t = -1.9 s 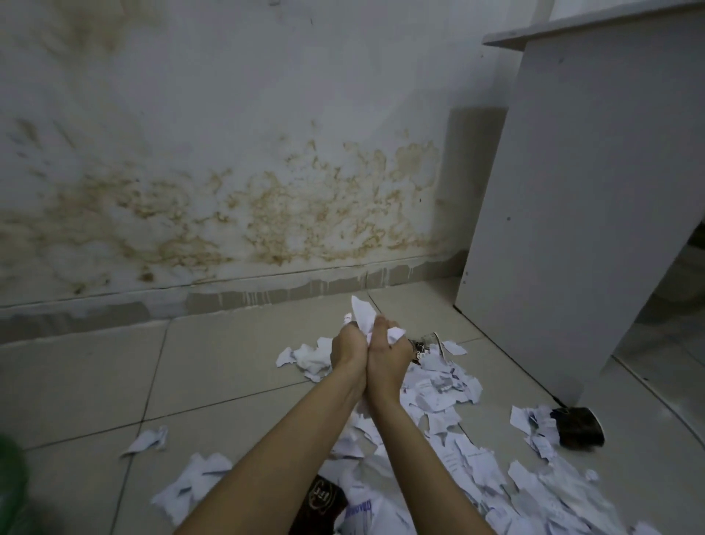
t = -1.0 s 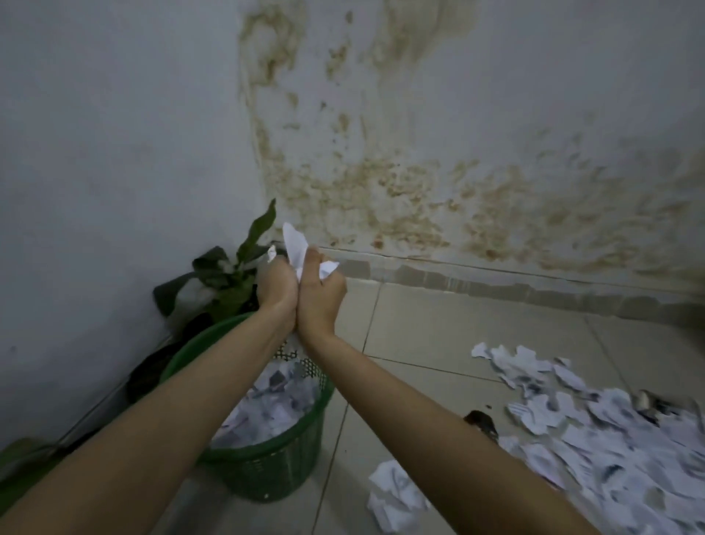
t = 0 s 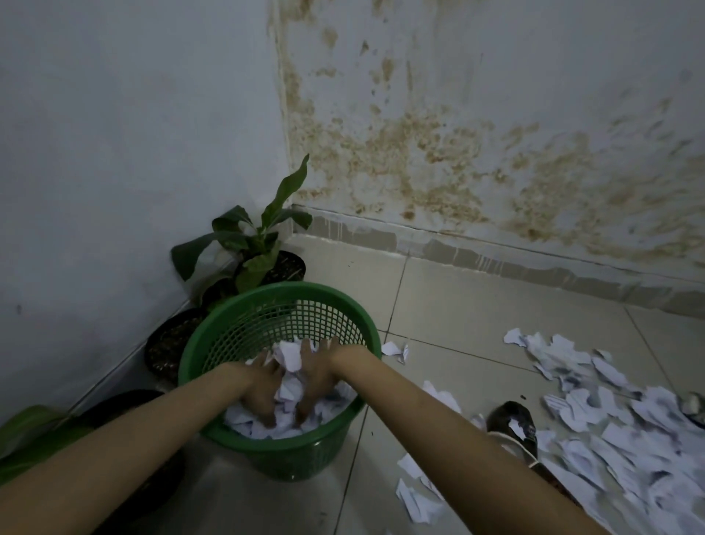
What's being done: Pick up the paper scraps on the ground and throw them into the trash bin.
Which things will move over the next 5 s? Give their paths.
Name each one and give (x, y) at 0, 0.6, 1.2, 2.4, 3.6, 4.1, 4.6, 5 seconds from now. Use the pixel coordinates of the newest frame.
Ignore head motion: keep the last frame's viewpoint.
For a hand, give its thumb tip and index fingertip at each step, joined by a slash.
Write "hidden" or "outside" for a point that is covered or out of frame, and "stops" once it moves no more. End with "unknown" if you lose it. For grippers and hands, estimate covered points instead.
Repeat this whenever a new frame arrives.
bunch of white paper scraps: hidden hidden hidden (635, 461) (669, 435) outside outside (645, 355)
left hand: (279, 420)/(285, 360) (279, 417)/(283, 357) (518, 382)/(485, 327) (582, 393)/(565, 373) (662, 413)/(652, 419) (684, 400)/outside outside (612, 318)/(640, 339)
right hand: (298, 413)/(301, 328) (299, 379)/(300, 329) (549, 398)/(543, 343) outside (675, 420)/(662, 415) outside/(698, 406) (704, 373)/outside (639, 310)/(651, 335)

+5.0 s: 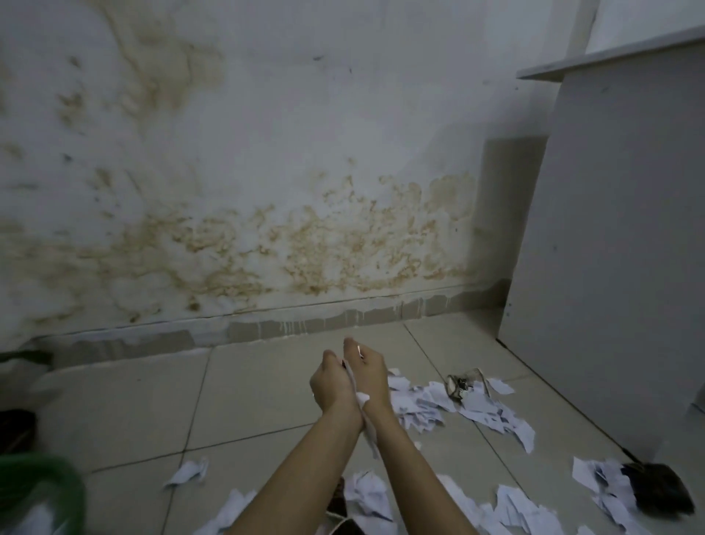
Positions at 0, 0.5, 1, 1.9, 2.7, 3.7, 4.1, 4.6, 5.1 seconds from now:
bunch of white paper scraps: (352, 381) (140, 381) outside outside hidden hidden hidden hidden hidden
bunch of white paper scraps: hidden hidden hidden hidden hidden outside (459, 529) outside outside
left hand: (334, 356)/(355, 366) (113, 366)/(151, 369) outside outside (215, 495)/(221, 441) outside outside/(443, 525) outside/(435, 505) outside/(422, 486)
right hand: (343, 344)/(346, 364) (136, 350)/(128, 390) outside outside (290, 444)/(262, 443) outside/(508, 516) outside/(469, 516) outside/(530, 532) outside

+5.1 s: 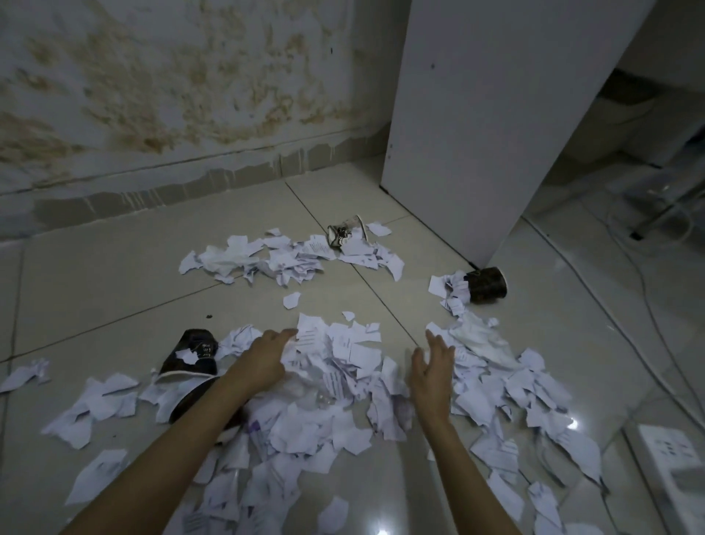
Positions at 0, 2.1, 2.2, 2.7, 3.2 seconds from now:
bunch of white paper scraps: (347, 359) (359, 304) (351, 297) (323, 296) (222, 248)
right hand: (419, 348)/(427, 331) (358, 298)/(346, 306) (349, 300)/(348, 305) (321, 276)/(315, 281) (241, 209)/(214, 242)

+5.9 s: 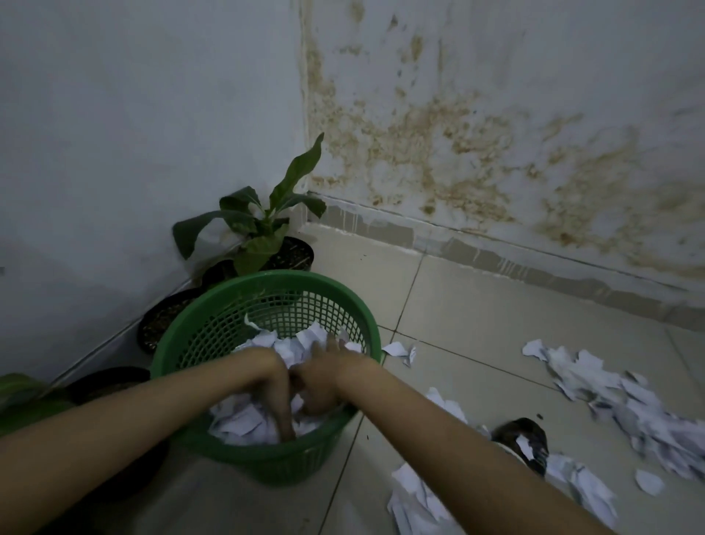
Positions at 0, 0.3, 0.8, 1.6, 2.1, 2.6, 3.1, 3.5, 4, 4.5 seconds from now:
green plastic mesh trash bin: (270, 375) (270, 375) (314, 353) (484, 293) (499, 297) stops
flattened dark brown paper cup: (521, 442) (521, 442) (521, 442) (521, 442) (521, 442) (526, 443) (543, 448) (587, 458) (664, 519) outside
dark brown paper cup with logo: (531, 525) (531, 525) (531, 525) (531, 525) (531, 525) (531, 525) (531, 525) (531, 525) outside (563, 514)
left hand: (276, 436)/(261, 405) (303, 392)/(278, 379) (311, 402)/(312, 390) (465, 290)/(474, 282) (413, 359)/(414, 339) (478, 459)/(480, 443) (560, 446)/(558, 445) (585, 484)/(582, 446) (568, 529)/(532, 476) (534, 469)/(543, 495)
right hand: (300, 408)/(286, 368) (292, 379)/(290, 337) (402, 357)/(385, 345) (545, 305)/(541, 290) (531, 414)/(521, 382) (548, 456)/(530, 426) (562, 495)/(566, 479) (568, 439)/(591, 421) (625, 468)/(669, 469) outside

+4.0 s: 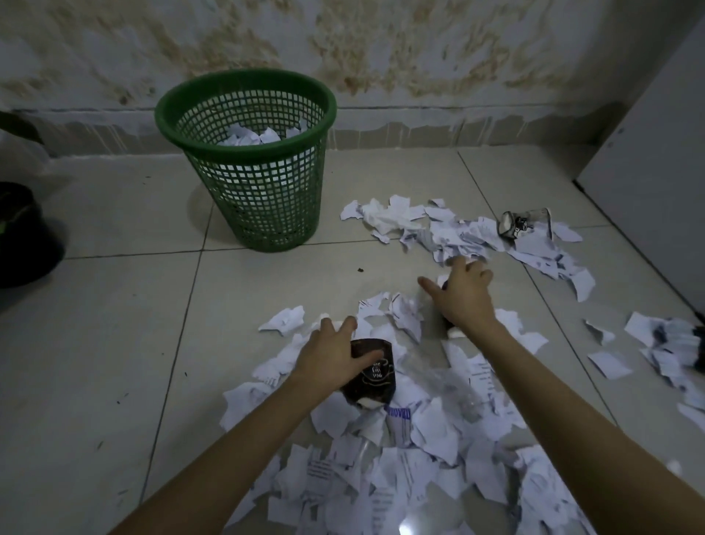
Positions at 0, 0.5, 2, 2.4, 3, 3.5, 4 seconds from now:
flattened dark brown paper cup: (452, 303) (475, 300) stops
dark brown paper cup with logo: (369, 373) (370, 342) (395, 286) stops
clear plastic cup: (449, 392) (443, 336) (444, 351) (445, 345) stops
bunch of white paper scraps: hidden hidden (370, 436) (370, 430) (345, 403) (353, 390) (361, 383)
left hand: (381, 351)/(354, 323) (347, 318)/(358, 336) (352, 442)/(339, 373) (371, 498)/(362, 412) (327, 382)/(316, 345) (358, 367)/(341, 338) (347, 356)/(360, 363)
right hand: (418, 279)/(451, 263) (432, 339)/(458, 339) (429, 378)/(453, 330) (386, 436)/(413, 375) (331, 449)/(353, 347) (342, 407)/(350, 366) (358, 363)/(372, 382)

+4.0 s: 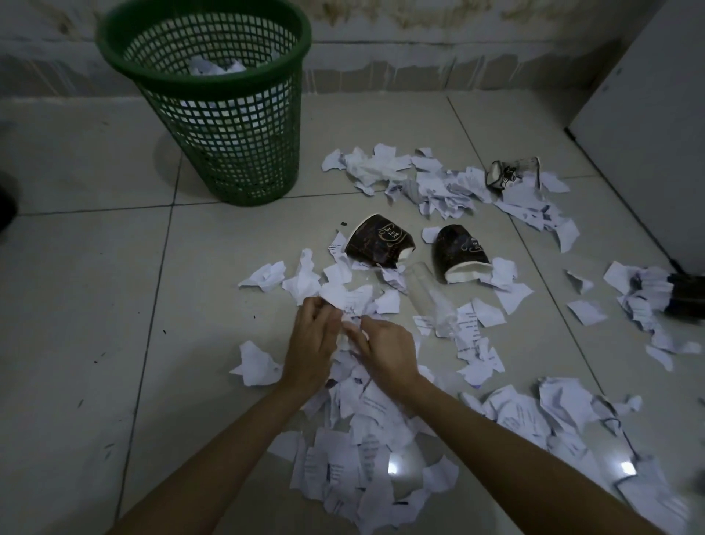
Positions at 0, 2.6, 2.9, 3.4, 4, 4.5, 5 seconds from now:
bunch of white paper scraps: (346, 336) (352, 162) outside outside (225, 66) stops
left hand: (332, 311)/(345, 317) (322, 112)/(358, 130) outside outside outside outside (374, 236)/(353, 227)
right hand: (342, 316)/(357, 335) (335, 127)/(332, 147) outside outside outside outside (400, 236)/(413, 231)

